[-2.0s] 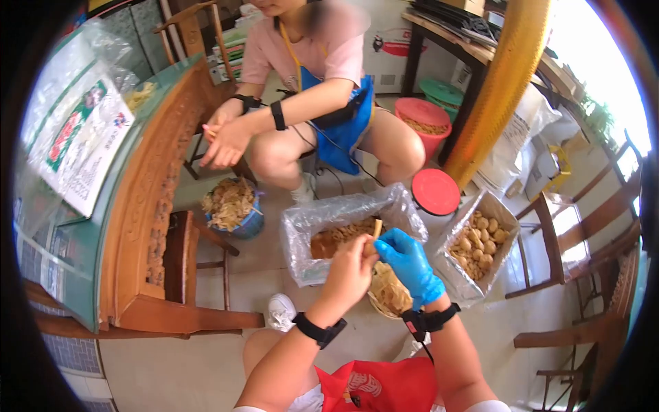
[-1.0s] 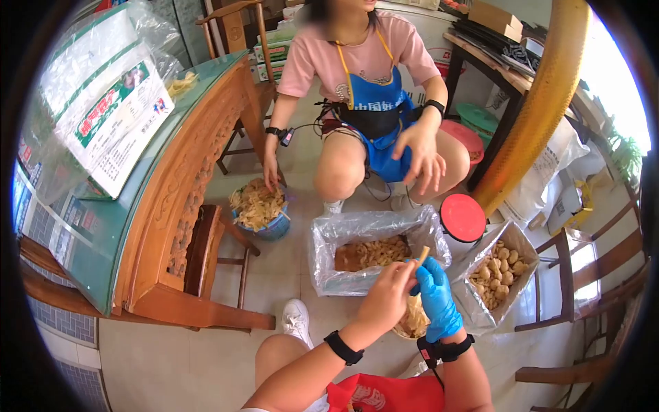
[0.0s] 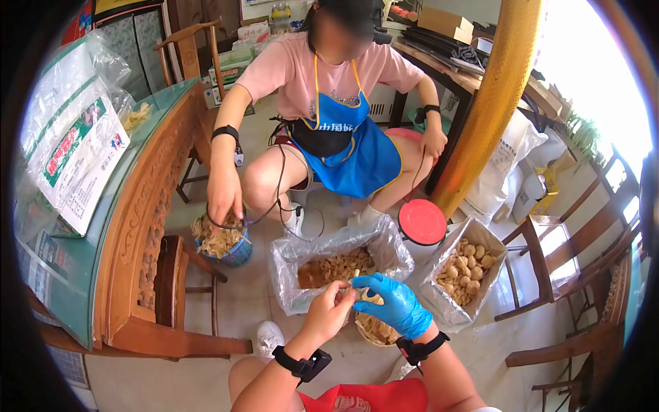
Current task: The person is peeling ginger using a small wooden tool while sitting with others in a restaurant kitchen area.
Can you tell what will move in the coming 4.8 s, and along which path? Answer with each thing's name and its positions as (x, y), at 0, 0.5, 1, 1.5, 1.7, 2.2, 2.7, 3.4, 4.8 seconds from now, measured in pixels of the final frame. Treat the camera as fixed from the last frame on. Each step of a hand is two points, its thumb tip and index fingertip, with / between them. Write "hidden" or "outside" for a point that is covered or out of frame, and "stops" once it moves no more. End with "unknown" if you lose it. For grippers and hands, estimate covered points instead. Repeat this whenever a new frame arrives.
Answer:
pickled garlic bulb with long stem: (355, 288) (349, 294) (361, 289) (355, 280) (343, 282) (357, 277) (353, 282) (353, 278) (349, 289)
left hand: (352, 292)/(349, 289) (349, 292)/(345, 298) (364, 297)/(359, 293) (363, 302)/(355, 290) (354, 298)/(346, 290) (363, 306)/(357, 285) (359, 296)/(352, 281) (357, 285)/(352, 273) (349, 297)/(348, 285)
right hand: (358, 304)/(359, 282) (353, 308)/(353, 288) (368, 278)/(366, 267) (363, 280)/(360, 276) (351, 288)/(348, 279) (357, 287)/(364, 283) (362, 288)/(356, 277) (365, 280)/(359, 272) (354, 295)/(351, 292)

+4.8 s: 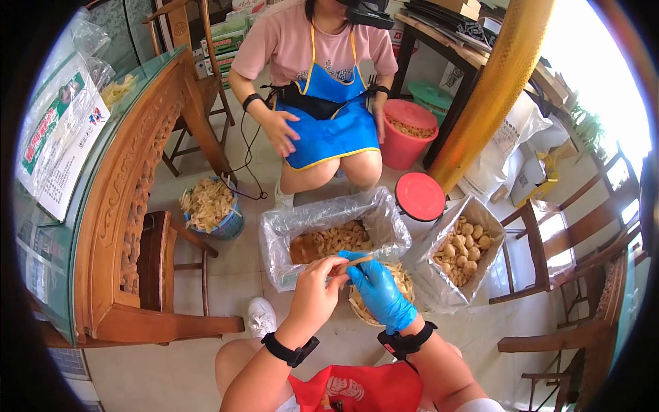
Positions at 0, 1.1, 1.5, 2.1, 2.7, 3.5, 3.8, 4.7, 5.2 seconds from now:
pickled garlic bulb with long stem: (345, 266) (348, 265) (344, 262) (348, 263) (357, 269) (380, 256) (379, 258) (370, 270) (372, 271)
small garlic clove: hidden hidden hidden hidden hidden (344, 271) (332, 265) (348, 266) (347, 271)
right hand: (351, 273)/(347, 269) (351, 271)/(345, 259) (347, 271)/(342, 259) (348, 273)/(348, 274) (366, 263)/(358, 266) (371, 255)/(365, 253) (370, 256)/(364, 254) (354, 268)/(350, 270) (353, 273)/(350, 276)

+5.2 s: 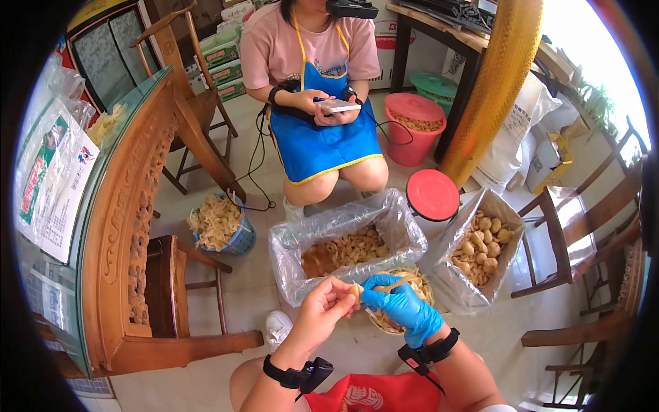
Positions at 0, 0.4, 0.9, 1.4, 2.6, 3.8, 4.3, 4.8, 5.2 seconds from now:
pickled garlic bulb with long stem: (383, 289) (390, 281) (381, 253) (367, 267) (358, 272) (358, 268) (330, 277) (348, 307) (392, 325)
small garlic clove: (356, 291) (318, 274) hidden hidden hidden hidden hidden hidden hidden
left hand: (353, 296)/(352, 292) (324, 282)/(320, 280) (336, 271)/(322, 251) (362, 278)/(358, 257) (352, 278)/(352, 283) (354, 274)/(351, 273) (327, 273)/(331, 278) (344, 304)/(350, 308) (388, 322)/(391, 327)
right hand: (362, 294)/(360, 296) (374, 285)/(377, 289) (381, 242)/(375, 240) (381, 251)/(357, 245) (358, 279)/(361, 282) (360, 279)/(349, 286) (450, 293)/(444, 282) (530, 354)/(526, 351) (515, 363)/(512, 361)

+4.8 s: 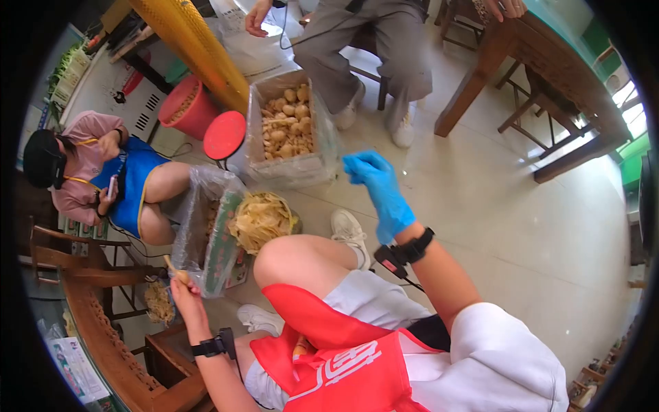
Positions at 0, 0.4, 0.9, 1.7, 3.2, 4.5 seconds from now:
pickled garlic bulb with long stem: (180, 275) (196, 263) (196, 283) (200, 303) (213, 299) (208, 293)
left hand: (175, 276)/(182, 274) (190, 264)/(199, 264) (195, 284)/(204, 280) (200, 309)/(203, 301) (217, 297)/(219, 293) (215, 295)/(216, 290)
right hand: (352, 163)/(347, 164) (382, 175)/(377, 176) (395, 164)/(401, 168) (153, 311)/(164, 296) (214, 308)/(225, 302) (209, 307)/(219, 300)

